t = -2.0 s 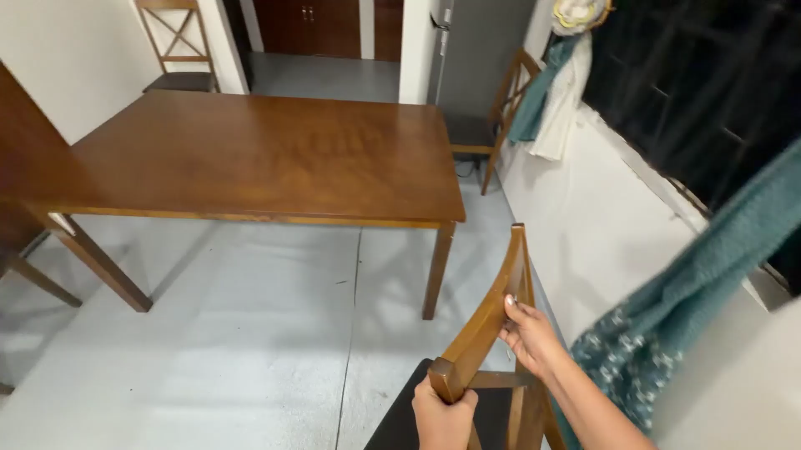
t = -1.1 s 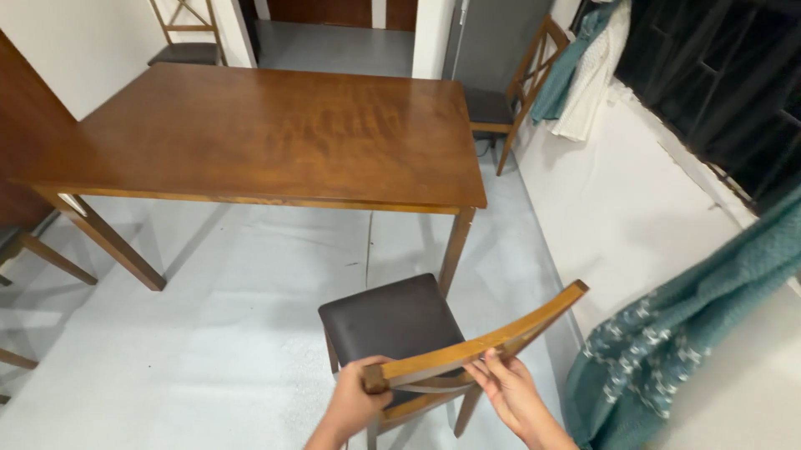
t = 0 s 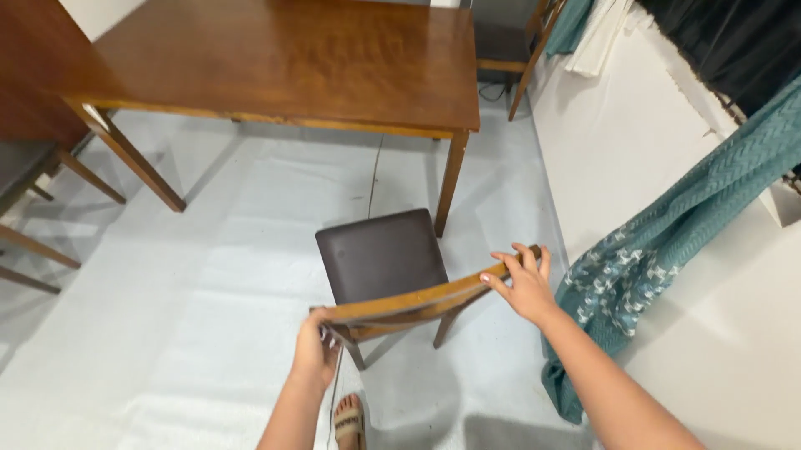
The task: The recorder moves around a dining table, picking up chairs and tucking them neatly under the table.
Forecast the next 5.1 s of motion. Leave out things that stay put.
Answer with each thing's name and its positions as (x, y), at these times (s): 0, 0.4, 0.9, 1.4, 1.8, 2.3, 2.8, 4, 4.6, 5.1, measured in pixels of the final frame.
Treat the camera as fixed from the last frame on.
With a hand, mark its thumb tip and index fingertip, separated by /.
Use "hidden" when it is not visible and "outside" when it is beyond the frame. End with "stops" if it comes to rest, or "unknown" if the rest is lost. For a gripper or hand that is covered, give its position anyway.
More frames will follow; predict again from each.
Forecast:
wooden cross-back chair with dark seat: (398, 290) (410, 292) (386, 265) (357, 235) (348, 231) (341, 212) (378, 204) (317, 162) (312, 160) (305, 158)
left hand: (327, 314)/(329, 310) (337, 296)/(336, 300) (319, 255)/(289, 249) (286, 220)/(250, 210) (294, 254)/(281, 233) (294, 239)/(283, 224) (311, 233)/(320, 222) (238, 155)/(247, 155) (261, 175)/(246, 155) (260, 173)/(238, 150)
right hand: (484, 280)/(495, 257) (492, 286)/(503, 263) (460, 272)/(479, 253) (416, 256)/(429, 242) (421, 258)/(425, 245) (438, 220)/(431, 206) (457, 212)/(465, 193) (365, 185)/(379, 172) (357, 183)/(370, 170) (368, 190)/(371, 175)

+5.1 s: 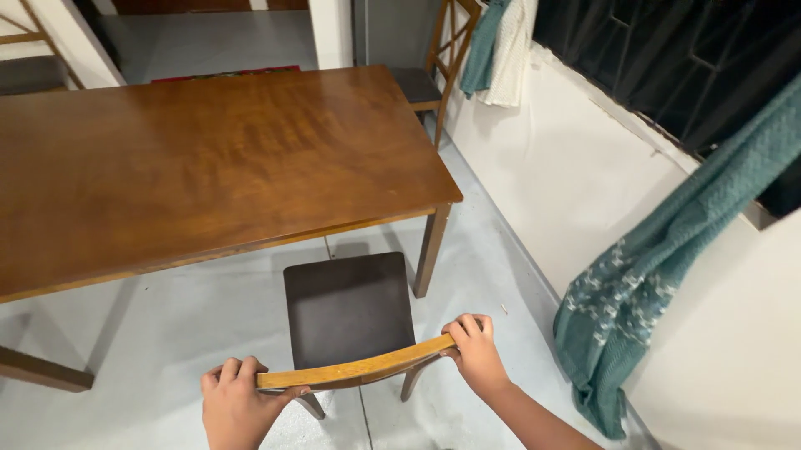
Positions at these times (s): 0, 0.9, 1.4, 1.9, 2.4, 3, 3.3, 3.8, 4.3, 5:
wooden cross-back chair with dark seat: (354, 344) (382, 308) (392, 310) (391, 310) (385, 302) (384, 286) (378, 278) (376, 262) (407, 239) (401, 235)
left hand: (304, 392)/(260, 373) (338, 356)/(318, 340) (313, 356)/(321, 348) (312, 354)/(321, 346) (303, 338)/(313, 330) (288, 307)/(288, 289) (321, 310)/(294, 293) (331, 291)/(315, 276) (344, 262)/(344, 253) (318, 251)/(318, 245)
right hand: (444, 353)/(444, 334) (468, 300)/(470, 278) (478, 304)/(479, 282) (478, 304)/(480, 282) (473, 296)/(475, 275) (464, 291)/(461, 278) (459, 278)/(458, 265) (465, 246)/(462, 233) (479, 218)/(478, 206) (461, 227)/(461, 216)

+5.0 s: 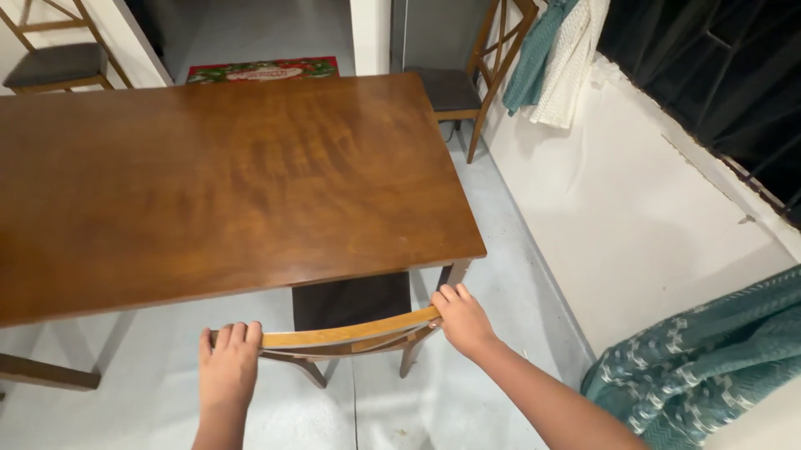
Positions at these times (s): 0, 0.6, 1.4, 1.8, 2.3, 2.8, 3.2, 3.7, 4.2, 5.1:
wooden cross-back chair with dark seat: (354, 329) (354, 309) (332, 302) (337, 300) (343, 297) (342, 296) (344, 301) (339, 302) (337, 296) (337, 296)
left hand: (249, 345)/(249, 337) (280, 325)/(283, 317) (234, 299)/(238, 292) (253, 299)/(258, 290) (255, 289)/(256, 280) (251, 289)/(255, 279) (251, 293)/(248, 275) (298, 329)/(254, 295) (248, 417)/(209, 395) outside
right hand: (434, 322)/(435, 308) (449, 279)/(445, 263) (405, 284)/(406, 271) (420, 274)/(422, 259) (424, 270)/(421, 257) (429, 274)/(418, 262) (417, 277)/(411, 255) (413, 276)/(407, 255) (411, 284)/(409, 262) (189, 350)/(184, 350)

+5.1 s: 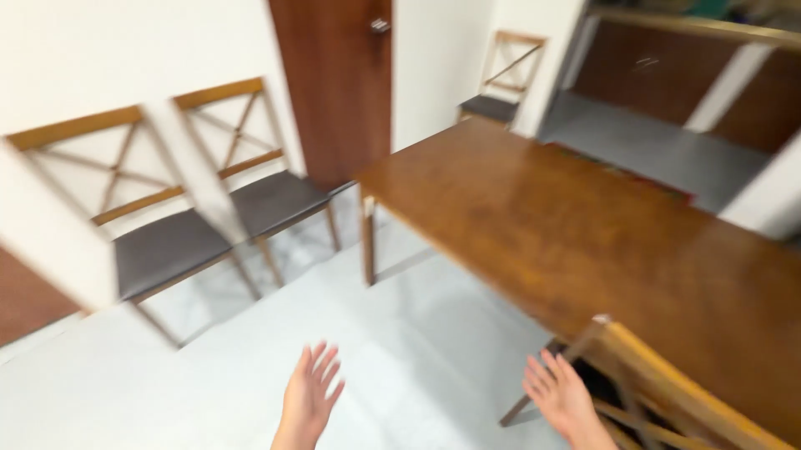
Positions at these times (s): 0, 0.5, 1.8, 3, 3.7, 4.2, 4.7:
left hand: (306, 350)/(325, 344) (136, 384)/(170, 363) outside outside outside outside/(3, 219) outside/(6, 259)
right hand: (560, 360)/(541, 353) (412, 292)/(398, 289) (164, 205)/(153, 205) (89, 154)/(83, 154) (95, 182)/(98, 181) (160, 178)/(162, 180) (194, 198)/(191, 199)

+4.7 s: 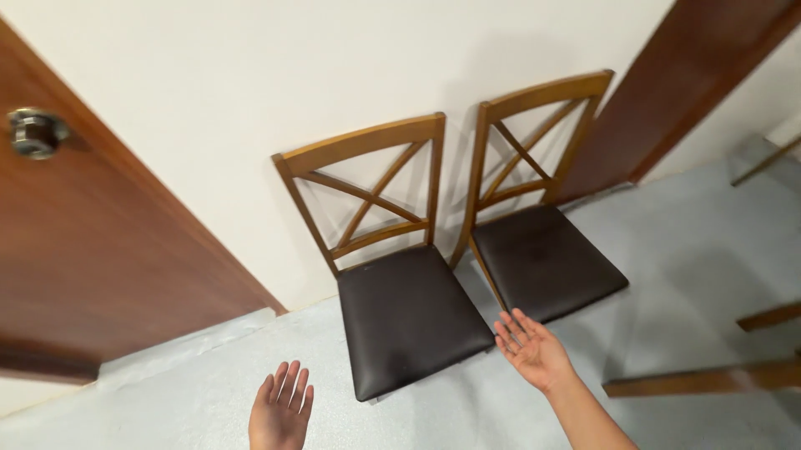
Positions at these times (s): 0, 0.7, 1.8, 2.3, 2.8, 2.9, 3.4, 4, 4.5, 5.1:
wooden cross-back chair with scuffed dark seat: (400, 294) (400, 294) (399, 346) (403, 342) (405, 333) (406, 329) (398, 329) (427, 328) (429, 334) (420, 351)
left hand: (267, 385)/(285, 369) outside/(400, 441) (462, 428)/(460, 428) (457, 430)/(458, 434) (401, 449)/outside outside (370, 446)/outside (393, 442)/(369, 447) outside (480, 440)/(474, 444)
right hand: (529, 321)/(515, 314) (582, 372)/(571, 367) (524, 383)/(519, 380) (527, 395)/(522, 393) (512, 412)/(507, 416) (501, 412)/(494, 417) (471, 414)/(467, 420) (435, 435)/(432, 439) (454, 434)/(452, 441) (537, 388)/(550, 380)

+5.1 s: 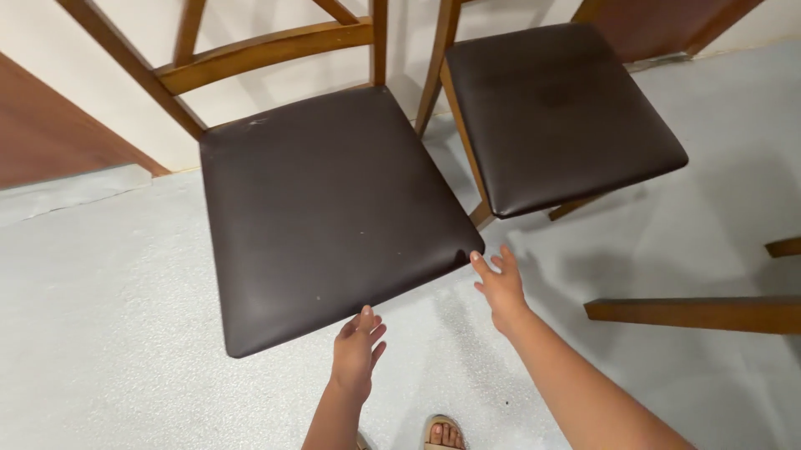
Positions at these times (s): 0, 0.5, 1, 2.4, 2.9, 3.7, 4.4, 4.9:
wooden cross-back chair with scuffed dark seat: (325, 194) (320, 194) (319, 191) (342, 202) (343, 200) (345, 208) (339, 226) (319, 264)
left hand: (367, 310)/(367, 318) (368, 306)/(379, 307) (363, 308)/(376, 310) (219, 354)/(216, 354) (232, 356)/(228, 358) (341, 336)/(350, 346) (359, 349)/(371, 355) (315, 408)/(325, 412)
right hand: (476, 255)/(504, 251) (483, 249)/(476, 245) (478, 250)/(481, 247) (366, 332)/(363, 339) (376, 322)/(370, 329) (493, 268)/(487, 276) (494, 283)/(489, 282) (479, 364)/(477, 359)

